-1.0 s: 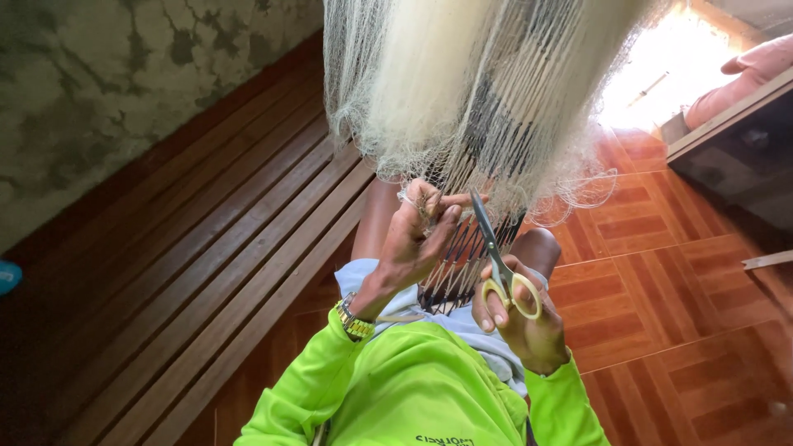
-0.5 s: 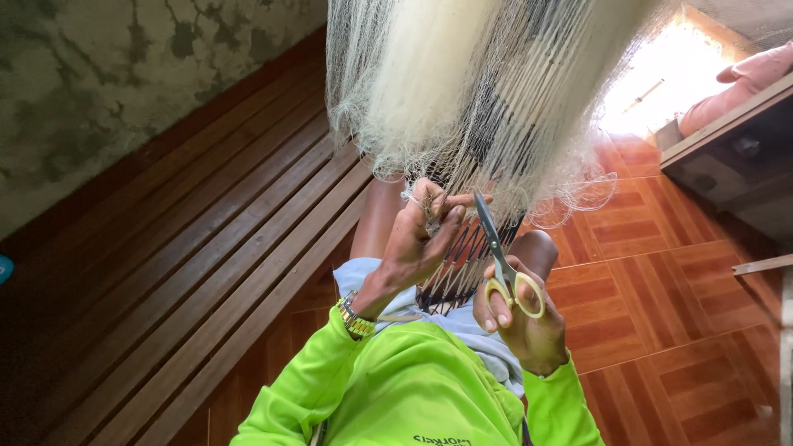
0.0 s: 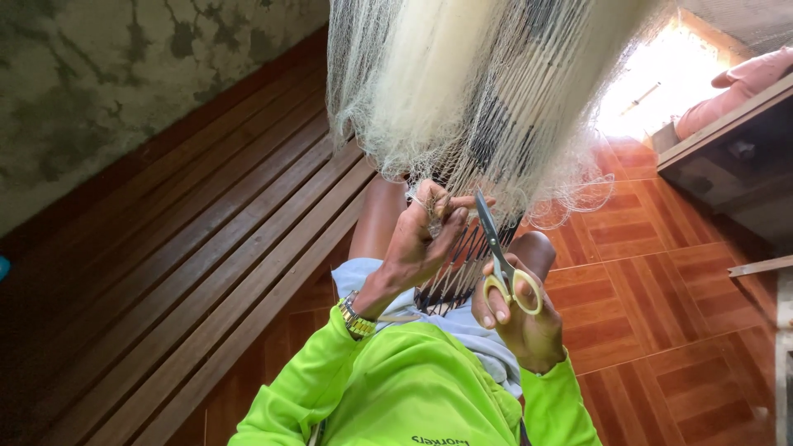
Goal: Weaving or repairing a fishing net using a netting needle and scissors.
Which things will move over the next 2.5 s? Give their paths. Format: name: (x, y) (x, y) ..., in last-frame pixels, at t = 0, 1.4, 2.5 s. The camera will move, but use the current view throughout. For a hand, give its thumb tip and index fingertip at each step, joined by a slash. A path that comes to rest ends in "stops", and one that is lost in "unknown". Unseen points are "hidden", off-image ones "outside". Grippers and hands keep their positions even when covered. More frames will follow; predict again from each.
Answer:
yellow-handled scissors: (501, 263) (505, 291) (525, 273)
left hand: (463, 211)/(444, 220) (451, 206)/(431, 209) (463, 224)/(447, 229)
right hand: (519, 283)/(488, 271) (504, 317)/(495, 286) (520, 286)/(543, 261)

